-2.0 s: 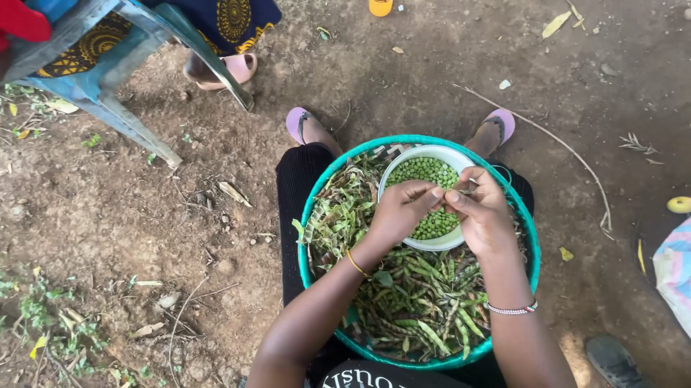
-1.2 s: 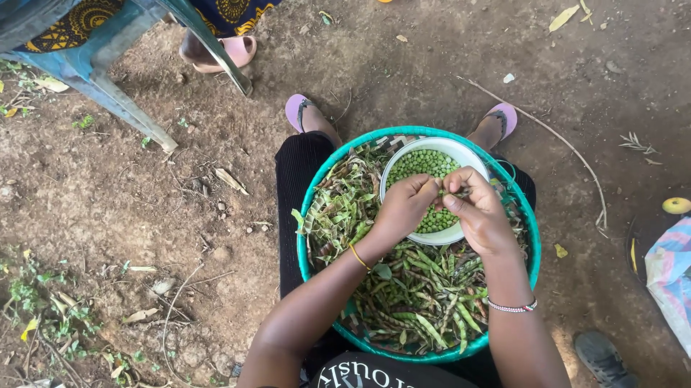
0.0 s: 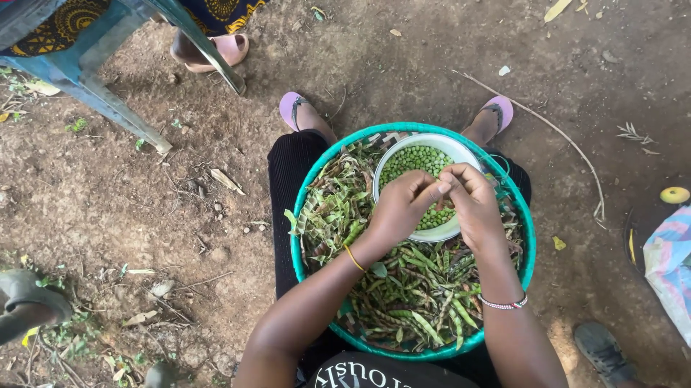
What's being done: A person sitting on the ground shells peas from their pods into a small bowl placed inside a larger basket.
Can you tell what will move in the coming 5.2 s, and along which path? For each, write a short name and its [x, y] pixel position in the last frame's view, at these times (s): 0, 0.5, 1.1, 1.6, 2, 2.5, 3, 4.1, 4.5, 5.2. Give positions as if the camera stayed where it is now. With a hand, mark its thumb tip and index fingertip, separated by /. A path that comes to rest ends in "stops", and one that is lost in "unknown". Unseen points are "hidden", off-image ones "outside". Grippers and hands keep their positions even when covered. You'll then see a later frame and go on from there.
small white bowl of shelled peas: [428, 188] [428, 188] [428, 188] [428, 188] [428, 188] [424, 186] [414, 191] [427, 186] [428, 183] [433, 183]
single green pea pod: [445, 188] [430, 184] [437, 178] [451, 183] [442, 187] [479, 193] hidden hidden hidden hidden
left hand: [444, 182]/[438, 196] [427, 177]/[431, 179] [423, 174]/[425, 174] [439, 193]/[445, 173] [431, 184]/[436, 175] [409, 180]/[419, 180] [353, 138]/[367, 137] [405, 189]/[414, 192] [427, 189]/[430, 187] [422, 169]/[420, 167]
right hand: [443, 178]/[439, 179] [429, 184]/[435, 180] [446, 183]/[437, 177] [454, 187]/[452, 191] [446, 190]/[445, 199] [486, 161]/[468, 163] [372, 280]/[367, 272] [529, 191]/[519, 186] [526, 191]/[516, 186] [465, 314]/[483, 305]

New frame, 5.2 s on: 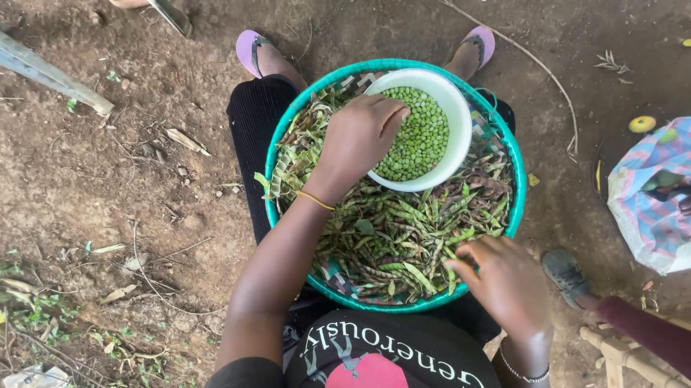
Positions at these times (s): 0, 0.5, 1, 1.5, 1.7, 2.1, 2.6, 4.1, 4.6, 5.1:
handful of green pea pods: hidden hidden hidden hidden hidden [419, 220] [411, 228] [402, 283] [427, 253] [428, 234]
right hand: [449, 264]/[466, 253] [460, 254]/[464, 243] [418, 252]/[418, 221] [436, 260]/[430, 247] [457, 241]/[452, 232] [399, 229]/[395, 213] [399, 229]/[405, 220] [416, 282]/[391, 271] [437, 239]/[425, 224] [422, 225]/[420, 239]

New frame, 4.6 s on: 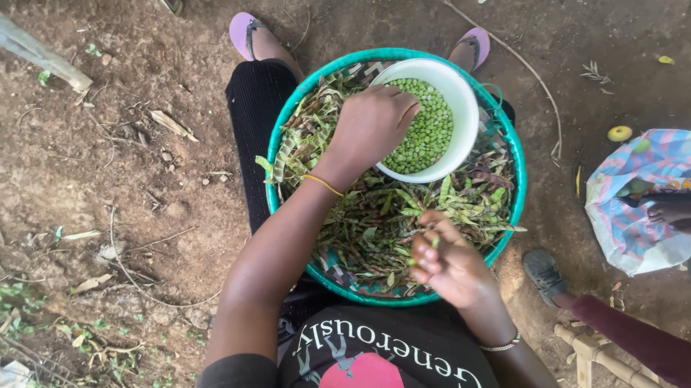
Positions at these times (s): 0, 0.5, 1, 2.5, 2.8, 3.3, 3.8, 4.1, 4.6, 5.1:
handful of green pea pods: [425, 247] [430, 228] [420, 224] [419, 239] [431, 244] [425, 250] [456, 162] [440, 125] [448, 136] [445, 134]
left hand: [414, 104]/[413, 104] [415, 101]/[410, 108] [414, 101]/[412, 108] [415, 105]/[405, 110] [416, 107]/[406, 108] [413, 116]/[405, 117] [428, 149]/[436, 129] [418, 133]/[419, 117] [417, 138]/[426, 150] [414, 121]/[420, 116]
right hand: [436, 233]/[424, 218] [425, 218]/[420, 233] [409, 227]/[409, 219] [420, 255]/[402, 230] [429, 244]/[416, 228] [439, 273]/[423, 265] [455, 157]/[449, 168] [430, 131]/[423, 131] [429, 136]/[423, 130] [434, 132]/[421, 125]

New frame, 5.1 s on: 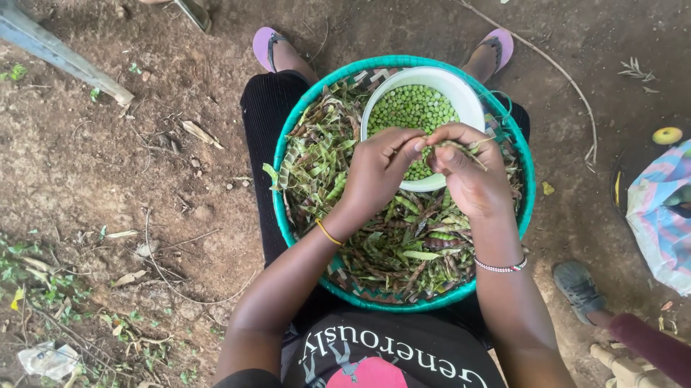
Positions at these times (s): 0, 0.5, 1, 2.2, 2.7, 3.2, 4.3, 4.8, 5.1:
handful of green pea pods: [453, 150] [446, 167] [449, 143] [444, 141] [450, 142] [453, 147] [448, 150] stops
left hand: [419, 139]/[428, 133] [392, 118]/[405, 111] [412, 136]/[419, 117] [411, 134]/[420, 118] [412, 138]/[424, 126] [413, 143]/[421, 138] [408, 150]/[414, 144] [413, 149]/[416, 145] [411, 142]/[416, 142]
right hand: [440, 149]/[430, 140] [435, 149]/[422, 175] [428, 136]/[427, 131] [419, 138]/[422, 132] [431, 146]/[431, 133] [429, 144]/[428, 139] [420, 148]/[423, 145] stops

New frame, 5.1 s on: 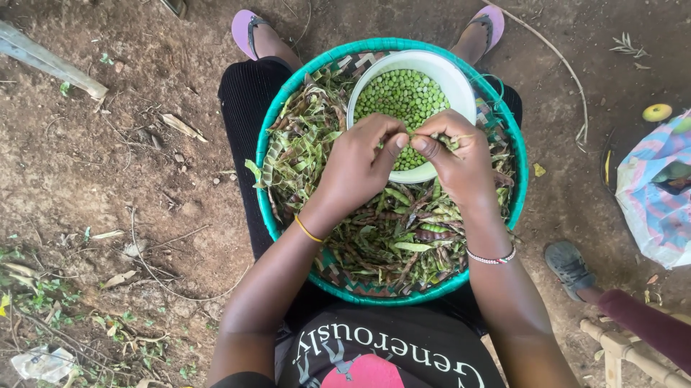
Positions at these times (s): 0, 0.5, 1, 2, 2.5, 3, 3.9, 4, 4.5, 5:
handful of green pea pods: [441, 142] [435, 144] [440, 142] [427, 152] [425, 162] [437, 146] [435, 151] [432, 154] [432, 151] [439, 141]
left hand: [400, 132]/[405, 132] [387, 125]/[401, 144] [405, 135]/[409, 134] [394, 128]/[405, 149] [382, 116]/[398, 139] [388, 125]/[405, 149] [405, 131]/[395, 162] [405, 131]/[401, 155] [405, 140]/[406, 141] [403, 145]/[408, 138]
right hand: [414, 136]/[413, 139] [411, 136]/[408, 141] [415, 147]/[414, 150] [414, 150]/[408, 151] [407, 153]/[401, 159] [409, 141]/[406, 135] [413, 147]/[406, 138] [412, 141]/[409, 137] [418, 134]/[418, 135] [423, 148]/[416, 143]

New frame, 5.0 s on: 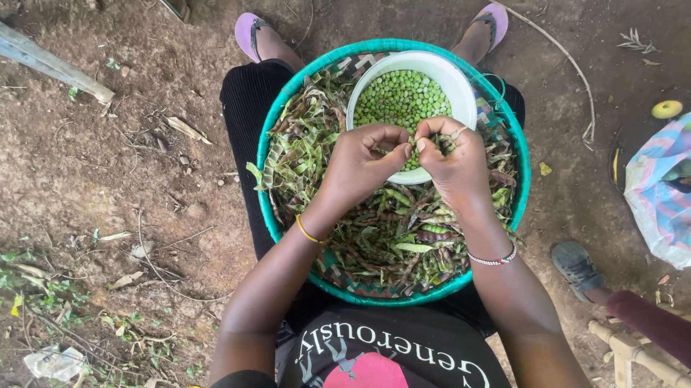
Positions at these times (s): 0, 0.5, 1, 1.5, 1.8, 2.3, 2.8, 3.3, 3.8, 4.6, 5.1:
handful of green pea pods: [439, 142] [448, 140] [444, 139] [435, 140] [437, 137] [438, 138] [427, 144] [432, 140] [484, 132] [433, 221] [459, 134]
left hand: [403, 147]/[408, 140] [406, 142]/[412, 141] [406, 146]/[403, 142] [404, 134]/[402, 135] [400, 131]/[402, 132] [403, 134]/[410, 131] [397, 133]/[399, 138] [398, 130]/[400, 118] [380, 151]/[379, 159] [393, 140]/[391, 147] [377, 230]/[362, 233]
right hand: [423, 149]/[416, 144] [428, 145]/[423, 139] [421, 143]/[417, 137] [408, 139]/[409, 131] [410, 136]/[412, 131] [419, 133]/[415, 134] [412, 136]/[405, 141] [409, 137]/[408, 137] [457, 117]/[446, 111] [417, 253]/[407, 257] [457, 115]/[439, 98]

